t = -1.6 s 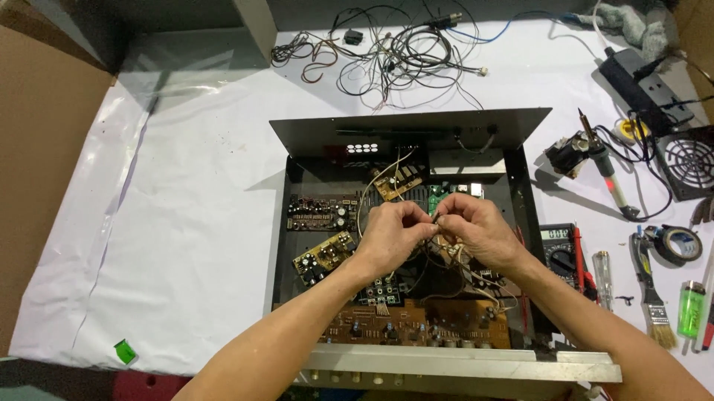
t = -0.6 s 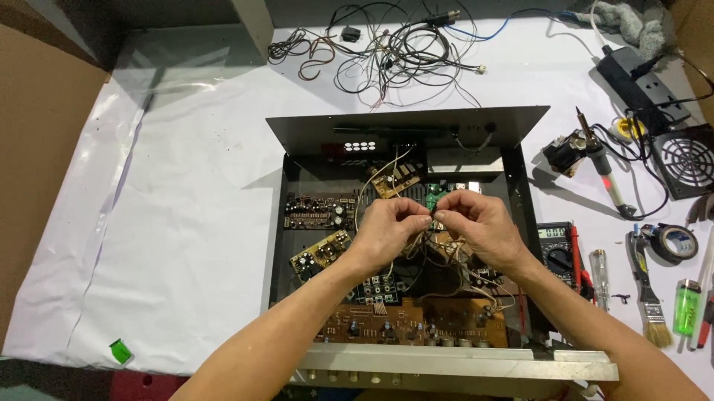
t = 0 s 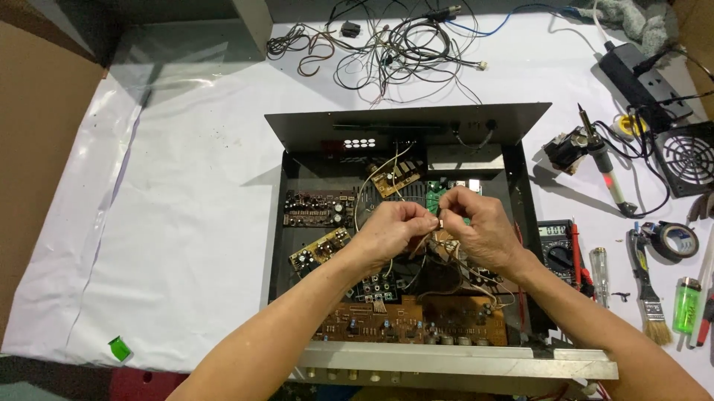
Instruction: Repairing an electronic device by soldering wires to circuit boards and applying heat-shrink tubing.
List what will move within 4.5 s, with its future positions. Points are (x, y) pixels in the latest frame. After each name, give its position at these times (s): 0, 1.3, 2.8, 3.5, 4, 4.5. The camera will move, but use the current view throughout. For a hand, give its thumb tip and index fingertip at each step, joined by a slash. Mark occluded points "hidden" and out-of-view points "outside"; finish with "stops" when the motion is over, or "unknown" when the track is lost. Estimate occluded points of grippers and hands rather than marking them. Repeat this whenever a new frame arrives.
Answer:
right hand: (439, 210)/(439, 210) (439, 211)/(437, 211) (452, 202)/(447, 201) (442, 206)/(438, 205) (437, 209)/(438, 207) (445, 204)/(444, 204)

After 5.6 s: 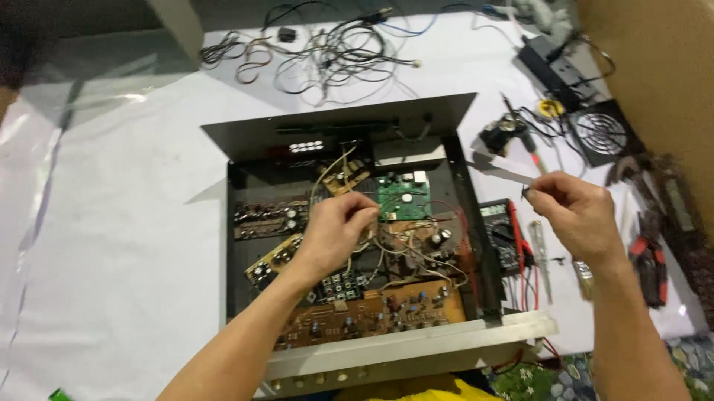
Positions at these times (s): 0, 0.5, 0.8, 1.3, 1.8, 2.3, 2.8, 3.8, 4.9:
cream insulated wire: (377, 221) (379, 221) (379, 220) (376, 219) (367, 217) (353, 207) (342, 201) (363, 204) (370, 213)
cream insulated wire: (386, 245) (390, 247) (391, 247) (387, 246) (382, 248) (371, 236) (354, 229) (407, 182) (410, 189)
scrap of black electrical tape: (525, 193) (571, 245) (575, 247) (575, 251) (562, 253) stops
left hand: (377, 209)/(380, 219) (374, 212)/(378, 217) (371, 213)/(377, 220) (369, 211)/(373, 216) (360, 208)/(364, 212) (343, 197)/(347, 201) (345, 186)/(341, 180) (355, 215)/(354, 211) (363, 203)/(362, 194)
right hand: (532, 194)/(530, 194) (578, 246)/(569, 249) (582, 247)/(571, 246) (581, 247)/(568, 253) (571, 232)/(568, 223) (418, 214)/(410, 211) (345, 218)/(337, 200) (406, 170)/(404, 161) (412, 177)/(409, 167)

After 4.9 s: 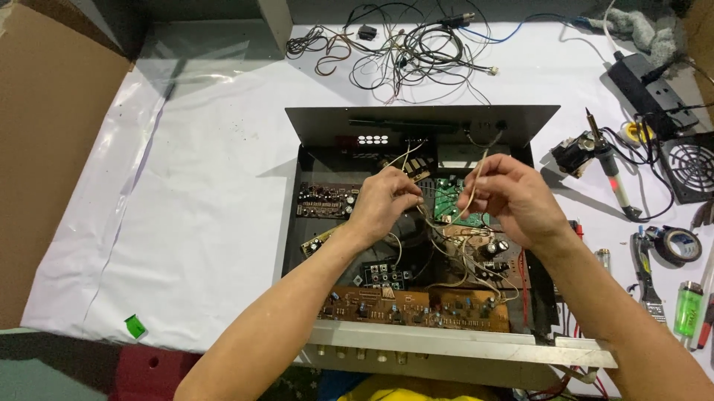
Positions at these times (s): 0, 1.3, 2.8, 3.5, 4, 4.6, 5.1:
cream insulated wire: (425, 212) (416, 179) (409, 182) (413, 196) stops
cream insulated wire: (472, 194) (427, 207) (436, 190) (429, 204) (430, 207) hidden hidden
left hand: (419, 201)/(420, 193) (423, 163)/(421, 153) (399, 191)/(400, 185) (407, 198)/(409, 191) (410, 200)/(411, 194) stops
right hand: (477, 181)/(474, 172) (415, 183)/(414, 172) (429, 186)/(423, 178) (418, 198)/(416, 192) (416, 199)/(416, 189) (414, 200)/(410, 193) (417, 198)/(416, 195)

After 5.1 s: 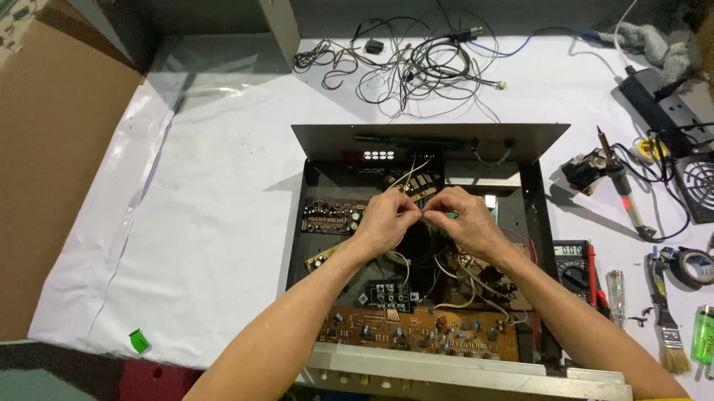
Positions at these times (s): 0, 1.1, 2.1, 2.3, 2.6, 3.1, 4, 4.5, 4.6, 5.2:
green disposable lighter: (704, 335) (704, 335) (704, 335) (704, 335) (704, 335) (704, 335) outside (586, 236) (558, 221) (495, 199)
cream insulated wire: (422, 214) (467, 207) (467, 209) (468, 208) (458, 210) (465, 215) (457, 202) (461, 207) (463, 205) (458, 198)
left hand: (418, 216)/(417, 214) (466, 212)/(465, 206) (464, 209)/(467, 210) (466, 209)/(467, 208) (457, 211)/(461, 208) (462, 214)/(467, 216) (456, 201)/(460, 201) (456, 204)/(461, 203) (461, 202)/(463, 201) (453, 198)/(456, 198)
right hand: (425, 215)/(424, 211) (474, 204)/(473, 202) (478, 205)/(476, 208) (480, 204)/(479, 207) (649, 221)/(636, 232) outside outside (600, 210)/(555, 214) (568, 202)/(530, 196) (496, 177)/(471, 183)

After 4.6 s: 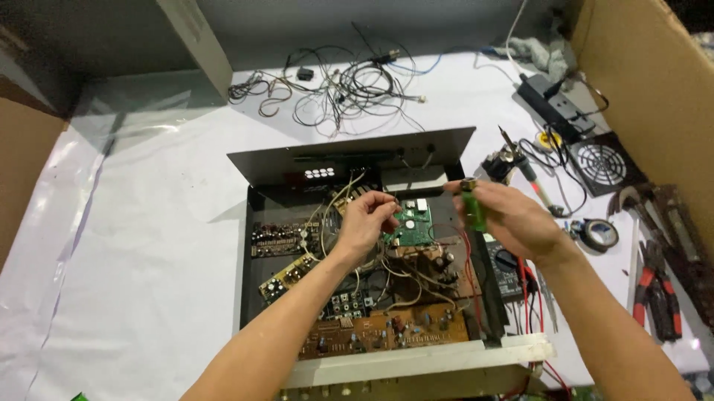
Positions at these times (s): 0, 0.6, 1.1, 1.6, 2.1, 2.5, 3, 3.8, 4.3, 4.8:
green disposable lighter: (473, 207) (423, 197) stops
right hand: (478, 190)/(450, 190) (421, 178)/(403, 186) (420, 177)/(411, 186) (415, 178)/(408, 193) (421, 177)/(410, 194) (425, 175)/(412, 194) (425, 176)/(413, 194) (418, 179)/(410, 197) stops

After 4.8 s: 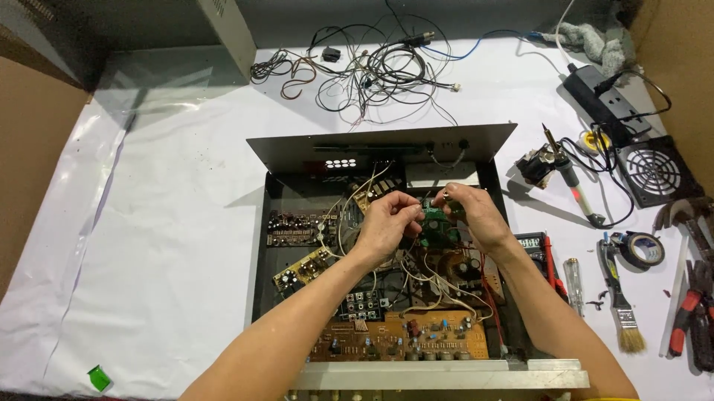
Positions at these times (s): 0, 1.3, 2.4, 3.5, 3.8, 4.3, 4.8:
right hand: (448, 183)/(435, 198) (442, 187)/(429, 201) (435, 186)/(429, 211) (445, 188)/(431, 207) (443, 189)/(431, 208) (441, 189)/(430, 209) (441, 192)/(430, 216)

